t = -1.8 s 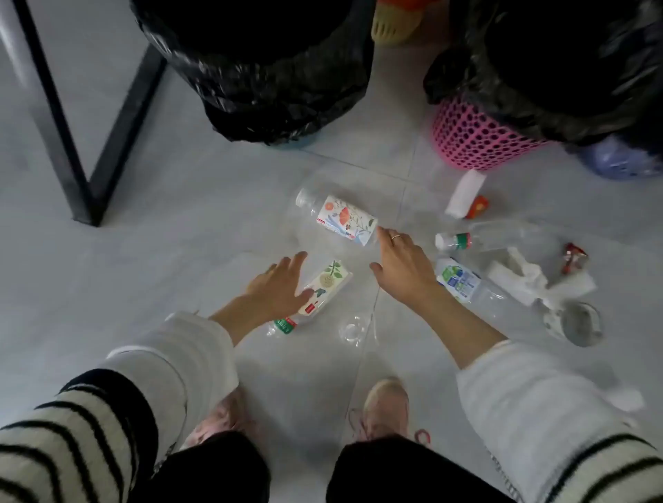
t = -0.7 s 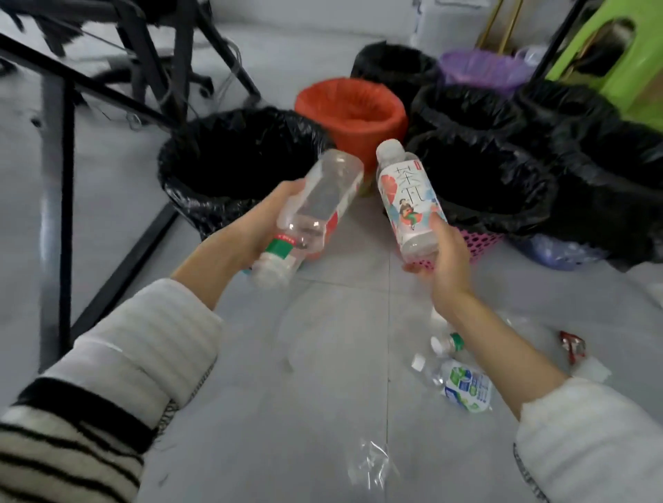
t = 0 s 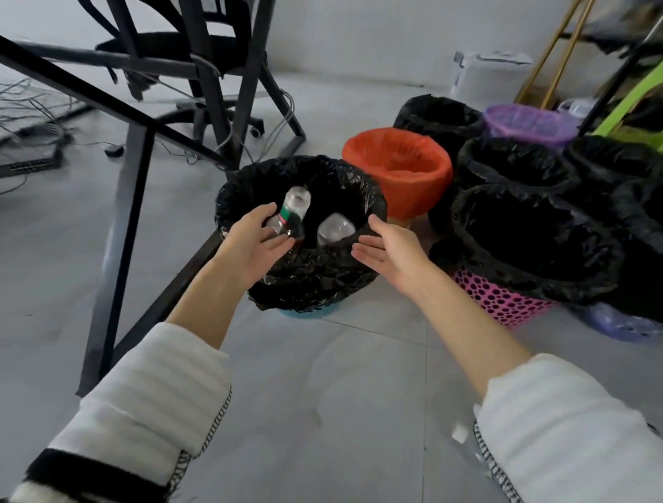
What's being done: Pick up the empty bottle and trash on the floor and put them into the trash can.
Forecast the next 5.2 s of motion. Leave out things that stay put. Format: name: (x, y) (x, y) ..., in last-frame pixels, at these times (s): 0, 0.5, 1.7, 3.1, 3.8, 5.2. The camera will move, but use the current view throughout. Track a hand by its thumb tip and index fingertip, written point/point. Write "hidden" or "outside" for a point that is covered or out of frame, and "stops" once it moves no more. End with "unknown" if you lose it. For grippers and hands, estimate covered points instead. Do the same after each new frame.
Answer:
clear bottle with blue and green label: (477, 450) (477, 450) (615, 426) hidden hidden hidden
clear plastic wrapper: outside outside (510, 411) hidden hidden hidden
clear bottle with white cap and green neck band: (530, 414) (530, 414) (530, 414) (530, 414) (538, 401) (499, 252)
white foam block with crumpled tissue: (595, 459) (595, 459) (595, 459) (595, 459) (568, 457) (567, 276)
left hand: (280, 208)/(274, 213) (409, 366)/(416, 366) (504, 393)/(494, 370) (540, 373)/(535, 358) (496, 434)/(485, 402) (546, 329)/(549, 333)
right hand: (366, 220)/(367, 225) (451, 354)/(446, 359) (612, 435)/(616, 435) (616, 404)/(605, 405) (593, 489)/(591, 458) (630, 344)/(623, 338)

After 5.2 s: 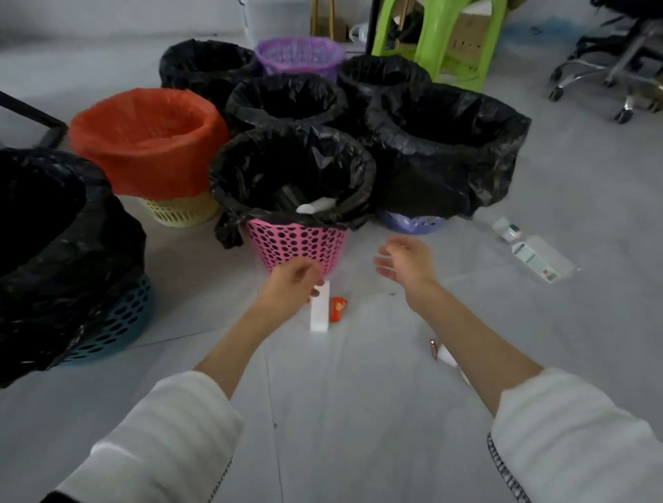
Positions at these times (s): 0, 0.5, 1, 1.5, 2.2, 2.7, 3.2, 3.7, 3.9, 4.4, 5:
white foam block: (320, 307) (320, 307) (328, 289) (333, 312) (322, 331) (329, 332) (285, 180) hidden hidden hidden hidden
orange snack wrapper: (338, 309) (338, 309) (344, 311) (339, 339) (326, 361) (332, 360) (309, 188) (289, 199) hidden hidden hidden
red and silver foil wrapper: (445, 307) (445, 307) (426, 301) hidden hidden (427, 339) (379, 214) hidden hidden hidden hidden
white foam block: (448, 356) (448, 356) (448, 356) (448, 356) (431, 354) (419, 368) (356, 197) (315, 195) stops
left hand: (315, 266)/(323, 268) (350, 307)/(332, 280) (348, 306)/(341, 304) (342, 338)/(333, 330) (333, 359)/(332, 329) (341, 354)/(340, 324) (309, 178)/(279, 146) (272, 153)/(267, 137) (324, 212)/(335, 197) outside/(449, 467) outside
right hand: (388, 248)/(380, 245) (441, 315)/(465, 293) (416, 315)/(422, 298) (439, 322)/(439, 318) (423, 358)/(442, 336) (406, 343)/(425, 330) (366, 181)/(372, 188) (332, 142)/(338, 161) (377, 195)/(364, 200) outside outside

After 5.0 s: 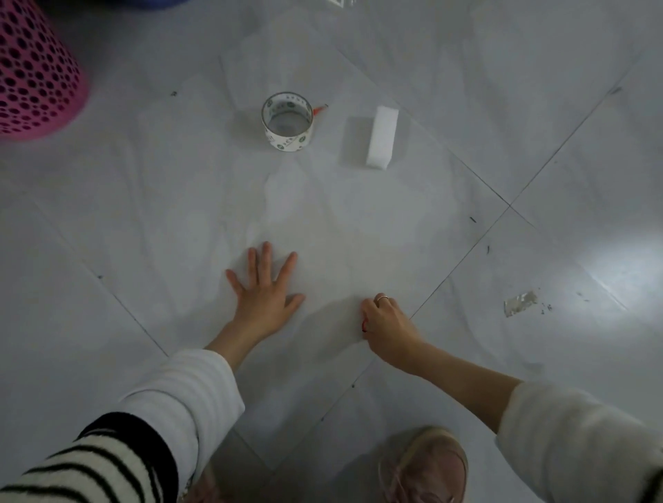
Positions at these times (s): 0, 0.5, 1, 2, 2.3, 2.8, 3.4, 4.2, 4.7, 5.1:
small red ring: (366, 326) (357, 188) (340, 165) hidden hidden hidden hidden hidden hidden hidden
tape roll: (288, 121) (288, 121) (268, 171) outside outside stops
small orange scrap: (319, 109) (319, 109) (319, 109) (319, 109) (319, 109) (319, 109) (310, 98) hidden hidden hidden
white foam block: (382, 137) (382, 137) (382, 137) (382, 137) (382, 137) (382, 137) (377, 105) outside outside outside
left hand: (302, 292)/(290, 251) (285, 163)/(276, 114) (270, 186)/(266, 179) outside outside (303, 116)/(305, 88) (307, 96)/(301, 103) outside outside outside
right hand: (374, 322)/(366, 311) (362, 193)/(360, 184) (348, 175)/(345, 164) outside outside (359, 110)/(387, 103) (357, 84)/(377, 80) outside outside outside

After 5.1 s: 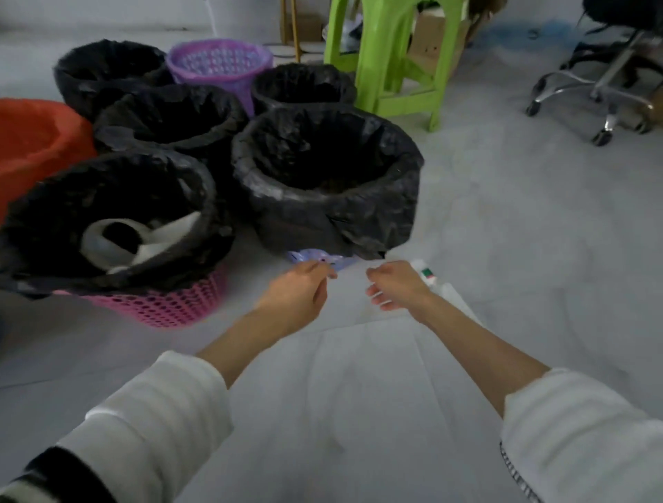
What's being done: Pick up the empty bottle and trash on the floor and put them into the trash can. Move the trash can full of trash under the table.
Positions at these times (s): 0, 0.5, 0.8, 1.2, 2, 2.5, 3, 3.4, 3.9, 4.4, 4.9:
clear square bottle with white label: (448, 294) (448, 294) (427, 320) (338, 297) (147, 217) outside stops
pink trash can with black liner: (119, 233) (119, 233) (119, 233) (119, 233) (119, 233) (132, 235) (155, 229) (129, 284) outside hidden hidden
left hand: (325, 280)/(333, 275) (368, 388)/(360, 342) (364, 384)/(361, 343) (265, 318)/(270, 312) (74, 287)/(77, 252) outside outside outside unknown
right hand: (365, 271)/(366, 282) (438, 319)/(462, 289) (429, 331)/(443, 306) (341, 305)/(345, 279) (128, 237)/(145, 227) (8, 301)/(14, 332) (76, 281)/(79, 280) (51, 365)/(68, 366) unknown

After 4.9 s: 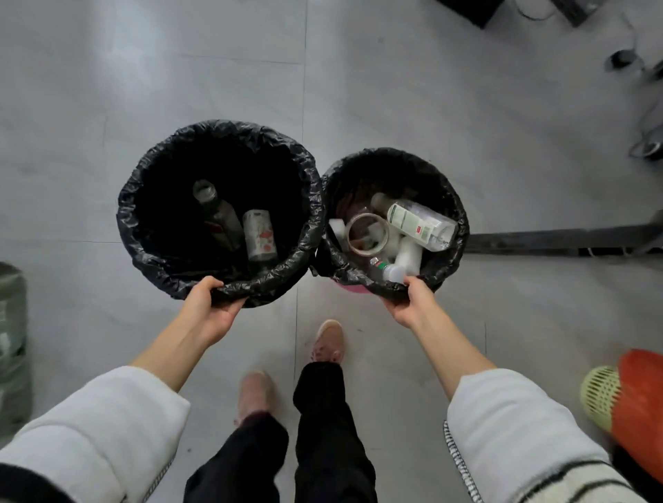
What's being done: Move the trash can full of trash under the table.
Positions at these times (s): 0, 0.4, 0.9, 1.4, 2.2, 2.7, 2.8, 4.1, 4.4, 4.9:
blue trash can with black liner: (221, 213) (234, 195) (236, 200) (217, 175) outside outside outside outside outside outside
pink trash can with black liner: (392, 221) (402, 190) (404, 190) (391, 200) stops
left hand: (227, 287)/(230, 281) (247, 249)/(249, 243) (233, 251)/(238, 245) (140, 209)/(141, 199) outside outside outside outside outside outside
right hand: (396, 280)/(395, 275) (395, 236)/(390, 237) (389, 237)/(377, 241) (277, 149)/(296, 173) outside outside outside outside outside outside

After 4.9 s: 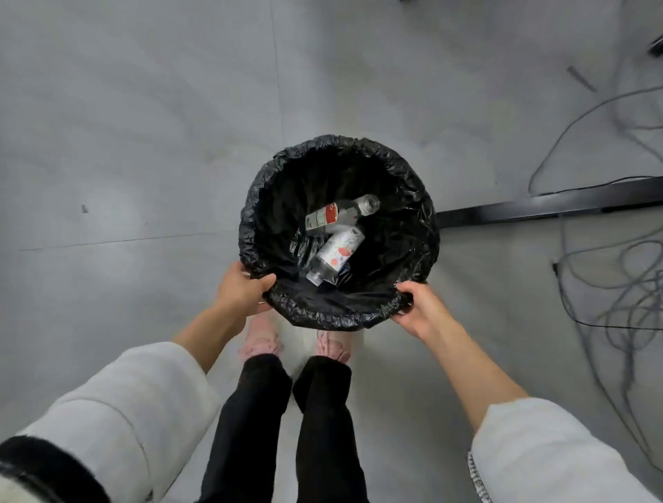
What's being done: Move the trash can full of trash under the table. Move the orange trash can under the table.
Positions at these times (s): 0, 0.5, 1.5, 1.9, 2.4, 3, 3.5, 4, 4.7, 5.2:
blue trash can with black liner: (339, 232) (387, 210) (386, 219) (386, 219) hidden hidden hidden hidden hidden hidden
left hand: (273, 276)/(263, 267) (325, 249)/(317, 237) outside/(315, 483) unknown
right hand: (395, 292)/(397, 278) (428, 274)/(434, 264) outside unknown

